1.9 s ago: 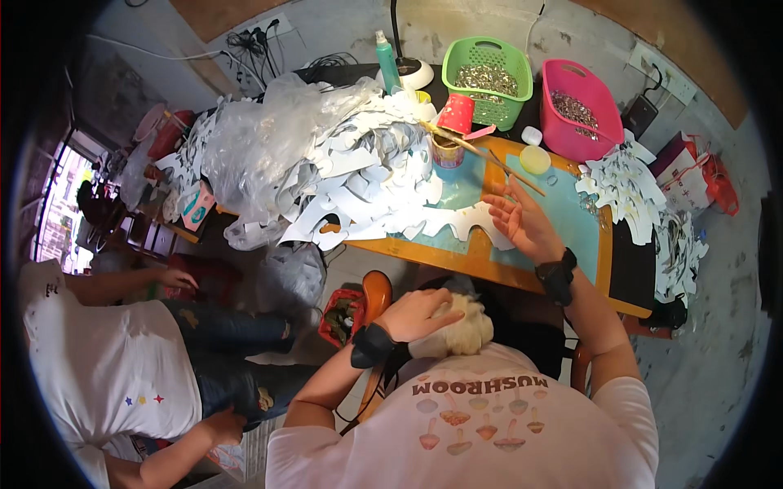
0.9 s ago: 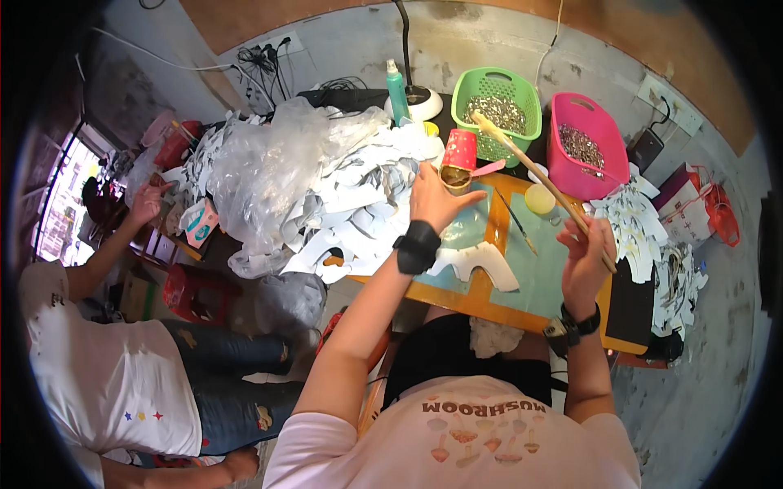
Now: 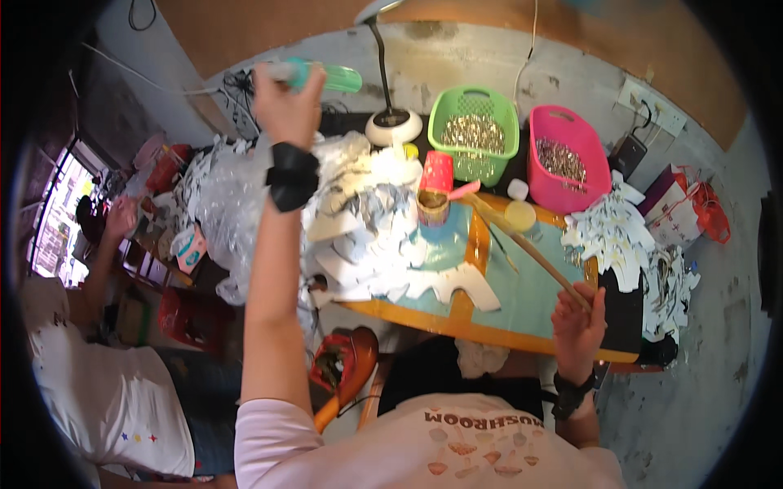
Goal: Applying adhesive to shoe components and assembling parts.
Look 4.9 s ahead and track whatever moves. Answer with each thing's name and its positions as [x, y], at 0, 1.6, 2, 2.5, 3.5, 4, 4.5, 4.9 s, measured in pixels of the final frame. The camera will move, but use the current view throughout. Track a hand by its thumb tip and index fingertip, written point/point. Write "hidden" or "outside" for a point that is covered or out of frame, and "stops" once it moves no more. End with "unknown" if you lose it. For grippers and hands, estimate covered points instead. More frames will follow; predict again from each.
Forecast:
large wooden-handled glue brush: [529, 248] [447, 353] [456, 352] [489, 362] [527, 361] [497, 330] [439, 329] [444, 344]
green spray bottle: [318, 77] hidden [387, 349] [443, 221] [437, 232] stops
crumpled white rag: [481, 357] [481, 357] [481, 357] [481, 357] [485, 373] [443, 416] [419, 388] [412, 386]
left hand: [318, 70]/[291, 76] [402, 352]/[393, 331] [407, 343]/[379, 328] [461, 205]/[436, 178] [467, 345]/[471, 335] [350, 350]/[360, 371] [435, 362]/[435, 357] [409, 360]/[408, 342]
right hand: [604, 294]/[575, 284] [457, 360]/[452, 353] [468, 352]/[458, 348] [514, 367]/[506, 366] [534, 402]/[533, 388] [477, 361]/[482, 357] [445, 374]/[447, 368] [444, 388]/[441, 382]

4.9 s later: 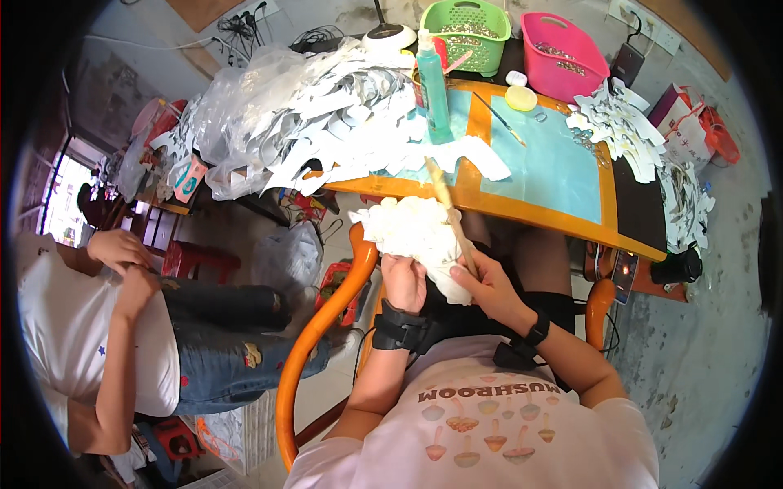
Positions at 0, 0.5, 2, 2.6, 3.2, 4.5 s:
large wooden-handled glue brush: [453, 218] [437, 249] [456, 272] [456, 276] [477, 258] [464, 258]
crumpled white rag: [416, 237] [415, 242] [430, 251] [415, 242] [384, 226] [416, 227]
left hand: [415, 246]/[413, 226] [417, 258]/[417, 235] [418, 258]/[416, 232] [404, 248]/[403, 237] [362, 230]/[363, 219] [396, 214]/[400, 208]
right hand: [457, 268]/[454, 265] [468, 273]/[466, 258] [488, 292]/[468, 307] [476, 293]/[464, 309] [513, 284]/[499, 294] [480, 282]/[476, 255]

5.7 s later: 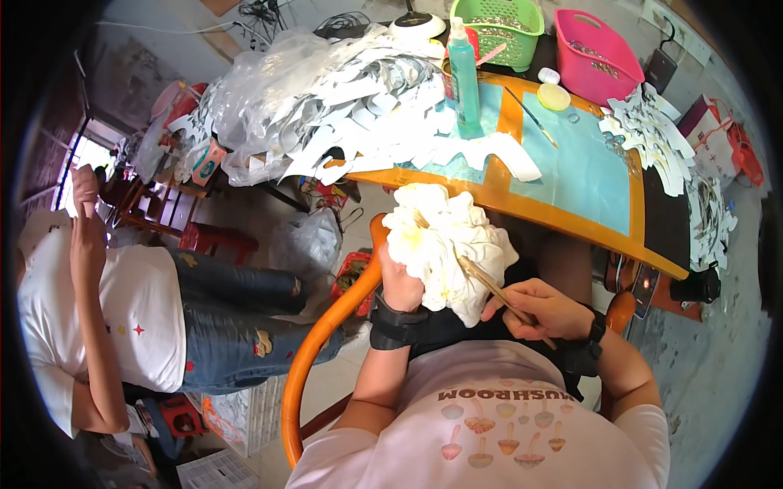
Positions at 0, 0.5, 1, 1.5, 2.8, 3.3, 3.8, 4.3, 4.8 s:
large wooden-handled glue brush: [493, 289] [503, 289] [500, 263] [459, 262] [493, 262] [480, 268] [470, 251] [483, 257] [522, 205]
crumpled white rag: [449, 248] [446, 253] [407, 236] [408, 232] [419, 246] [445, 243] [446, 239] [427, 234] [468, 264]
left hand: [432, 241]/[431, 217] [435, 259]/[433, 242] [398, 237]/[396, 215] [401, 225]/[388, 203] [398, 233]/[401, 213] [428, 229]/[428, 211] [419, 231]/[420, 204] [413, 223]/[411, 206] [457, 239]/[458, 223]
right hand: [508, 293]/[488, 320] [533, 306]/[513, 334] [534, 292]/[519, 274] [489, 293]/[483, 264] [516, 290]/[508, 261] [498, 298]/[487, 267] [502, 282]/[482, 263] [495, 275]/[483, 253] [533, 248]/[516, 220]

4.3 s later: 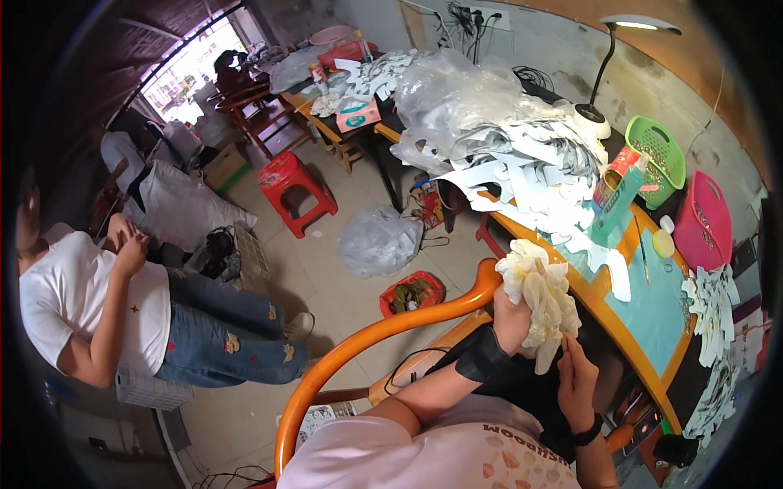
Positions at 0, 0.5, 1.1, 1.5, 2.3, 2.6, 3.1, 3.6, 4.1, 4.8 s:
large wooden-handled glue brush: [564, 339] [623, 314] [623, 313] [631, 304] [619, 316] [615, 321] [617, 313] [592, 308] [581, 343] [573, 345]
crumpled white rag: [540, 298] [547, 338] [499, 257] [326, 214] [352, 197] [350, 194] [438, 196] [559, 309] [546, 318] [550, 313]
left hand: [536, 283]/[540, 270] [550, 314]/[557, 303] [488, 242]/[485, 228] [343, 166]/[320, 163] [336, 175]/[306, 164] [340, 175]/[312, 161] [440, 165]/[427, 148] [576, 292]/[579, 252] [530, 302]/[539, 280] [540, 302]/[544, 287]
right hand: [565, 357]/[566, 336] [614, 348]/[612, 323] [611, 350]/[626, 323] [619, 353]/[631, 327] [610, 357]/[617, 335] [605, 359]/[610, 337] [609, 349]/[610, 323] [586, 354]/[571, 352] [584, 365]/[571, 364] [576, 362]/[583, 346]

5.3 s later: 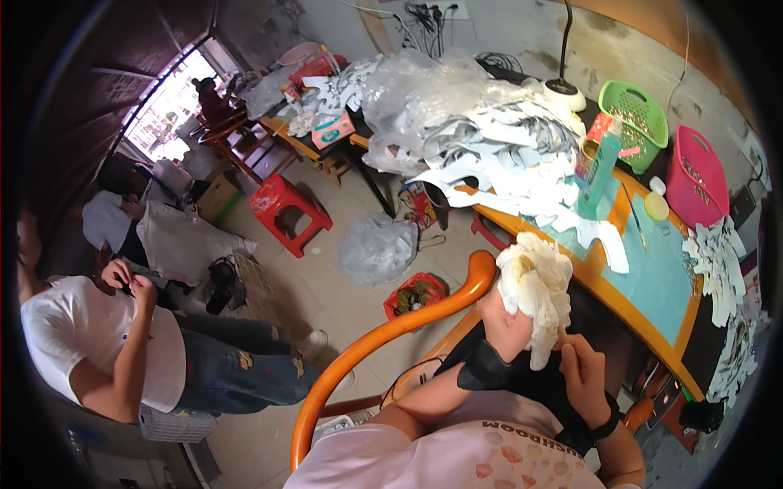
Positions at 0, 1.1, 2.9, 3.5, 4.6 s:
large wooden-handled glue brush: [562, 334] [570, 259] [562, 303] [582, 284] [566, 300]
crumpled white rag: [536, 291] [538, 327] [545, 294] [537, 289] [563, 303]
left hand: [531, 289]/[528, 270] [535, 322]/[537, 303] [535, 283]/[538, 270] [530, 283]/[529, 266] [556, 282]/[563, 265]
right hand: [565, 347]/[559, 350] [590, 312]/[591, 305] [576, 342]/[580, 335] [593, 336]/[577, 338] [577, 346]/[578, 340]

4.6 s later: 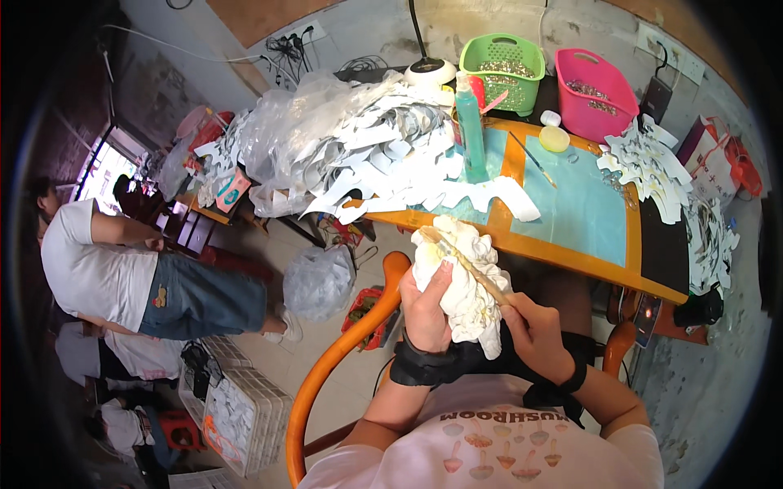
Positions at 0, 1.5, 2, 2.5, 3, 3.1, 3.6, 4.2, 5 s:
large wooden-handled glue brush: [475, 273] [481, 281] [470, 284] [478, 282] [483, 286] [487, 287] [503, 249] [482, 283] [479, 279]
crumpled white rag: [464, 279] [444, 273] [454, 276] [450, 273] [459, 283] [458, 280] [457, 263] [430, 258] [420, 251]
left hand: [446, 263]/[451, 243] [442, 277]/[438, 253] [439, 265]/[442, 249] [443, 264]/[445, 251] [449, 264]/[448, 252] [454, 270]/[454, 258] [447, 260]/[438, 236] [429, 242]/[425, 228] [404, 230]/[398, 217]
right hand: [505, 312]/[505, 305] [506, 305]/[499, 307] [500, 317]/[488, 335] [504, 313]/[500, 309] [503, 311]/[494, 314] [512, 303]/[501, 307] [533, 286]/[525, 284] [507, 310]/[504, 305] [510, 307]/[504, 307]

